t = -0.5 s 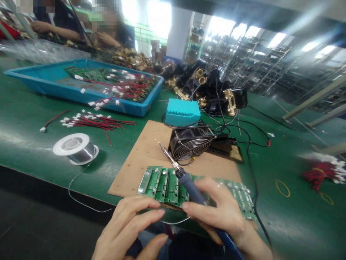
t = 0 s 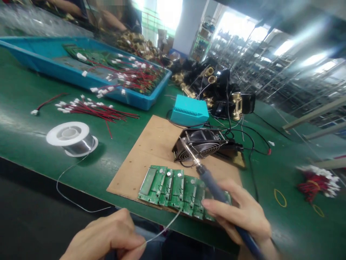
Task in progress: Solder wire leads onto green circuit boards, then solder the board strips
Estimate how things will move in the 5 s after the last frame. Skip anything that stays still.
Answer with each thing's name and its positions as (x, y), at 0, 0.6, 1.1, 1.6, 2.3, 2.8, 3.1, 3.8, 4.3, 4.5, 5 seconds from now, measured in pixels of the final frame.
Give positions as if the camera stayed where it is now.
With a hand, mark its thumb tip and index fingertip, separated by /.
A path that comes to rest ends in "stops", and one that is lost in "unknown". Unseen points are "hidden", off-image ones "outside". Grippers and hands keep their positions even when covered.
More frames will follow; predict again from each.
blue-handled soldering iron: (223, 201) (253, 185) (241, 182) (240, 180) (239, 179) (237, 178) (239, 179) (235, 177) stops
silver solder wire strand: (168, 220) (168, 208) (169, 200) (168, 197) (169, 195) (169, 193) (169, 194) (168, 192) (169, 193) (169, 192) (169, 189)
right hand: (210, 210)/(201, 208) (245, 174)/(236, 174) (230, 174)/(223, 172) (228, 173)/(221, 172) (232, 171)/(223, 172) (229, 170)/(222, 172) (232, 171)/(223, 173) (228, 167)/(221, 171) stops

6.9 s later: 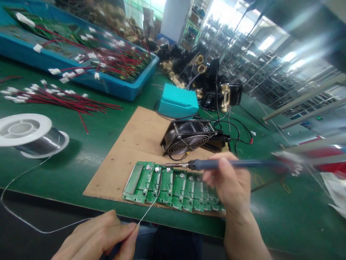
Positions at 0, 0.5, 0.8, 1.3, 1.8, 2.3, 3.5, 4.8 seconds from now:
blue-handled soldering iron: (222, 164) (222, 165) (231, 164) (247, 189) (243, 192) (240, 189) (228, 170) (222, 168)
silver solder wire strand: hidden hidden hidden (144, 220) (144, 222) (144, 220) (149, 207) (149, 206)
right hand: (220, 155)/(211, 160) (216, 157)/(208, 161) (228, 156)/(218, 160) (233, 179)/(222, 174) (224, 182)/(216, 177) (221, 180)/(213, 175) (222, 160)/(213, 164) (220, 159)/(211, 164)

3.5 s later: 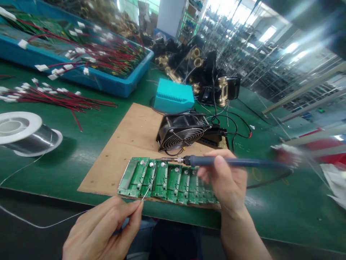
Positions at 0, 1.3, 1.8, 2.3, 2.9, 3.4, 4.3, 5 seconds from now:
blue-handled soldering iron: (221, 162) (215, 160) (213, 156) (212, 156) (241, 174) (228, 177) stops
silver solder wire strand: (142, 200) (142, 199) (143, 198) (143, 197) (139, 213) (140, 211) (141, 208) (141, 208)
left hand: (137, 202)/(137, 208) (138, 200)/(139, 205) (138, 200)/(138, 205) (138, 198)/(139, 204) (131, 214)/(134, 223) unknown
right hand: (215, 152)/(207, 156) (213, 152)/(204, 157) (212, 147)/(204, 153) (209, 147)/(202, 154) (230, 162)/(222, 164) (218, 168)/(210, 168) stops

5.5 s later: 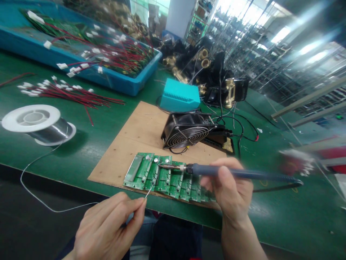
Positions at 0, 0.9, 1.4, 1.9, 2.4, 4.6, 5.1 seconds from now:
blue-handled soldering iron: (228, 173) (230, 174) (231, 174) (230, 174) (229, 173) (216, 206) (250, 200)
silver solder wire strand: (146, 198) (146, 198) (146, 198) (146, 198) (147, 194) (173, 232) (143, 236)
left hand: (142, 199)/(141, 209) (142, 199)/(142, 208) (142, 199)/(142, 207) (142, 199)/(143, 207) (143, 196)/(141, 208) (159, 229)/(165, 240) (133, 228)/(133, 237)
right hand: (219, 165)/(211, 166) (220, 165)/(213, 165) (223, 166)/(215, 166) (221, 165)/(213, 166) (219, 166)/(212, 166) (196, 214)/(189, 209) (223, 206)/(221, 185)

